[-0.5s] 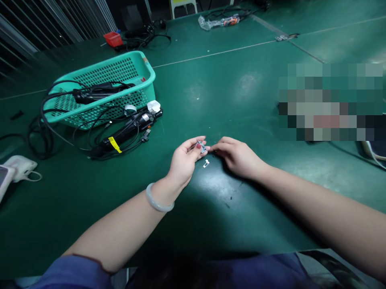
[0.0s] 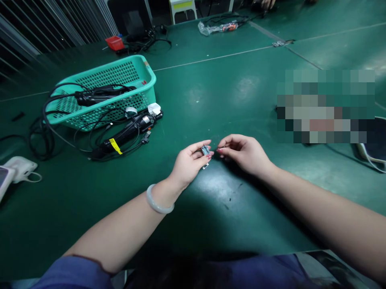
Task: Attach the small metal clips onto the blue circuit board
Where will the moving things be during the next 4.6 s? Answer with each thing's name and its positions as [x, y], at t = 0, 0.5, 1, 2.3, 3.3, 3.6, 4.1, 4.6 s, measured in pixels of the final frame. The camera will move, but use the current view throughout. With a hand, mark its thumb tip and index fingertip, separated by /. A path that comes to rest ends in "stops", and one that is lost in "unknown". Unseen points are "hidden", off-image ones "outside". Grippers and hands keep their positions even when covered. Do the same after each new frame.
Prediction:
small blue circuit board: [206, 150] [209, 150] [208, 151] [200, 147] [208, 150] [209, 152] [199, 144] [200, 145]
silver metal bracket clip: [205, 166] [205, 166] [205, 166] [205, 166] [205, 166] [205, 166] [206, 165] [214, 156]
left hand: [213, 156]/[211, 141] [216, 156]/[214, 143] [216, 156]/[214, 142] [208, 151]/[205, 140] [216, 154]/[202, 149] [217, 155]/[203, 151] [200, 143]/[193, 143] [202, 142]/[196, 143]
right hand: [216, 151]/[219, 148] [216, 152]/[213, 150] [216, 154]/[213, 154] [215, 151]/[213, 152] [215, 156]/[217, 157] [215, 156]/[216, 157] [206, 165]/[205, 163] [217, 152]/[214, 158]

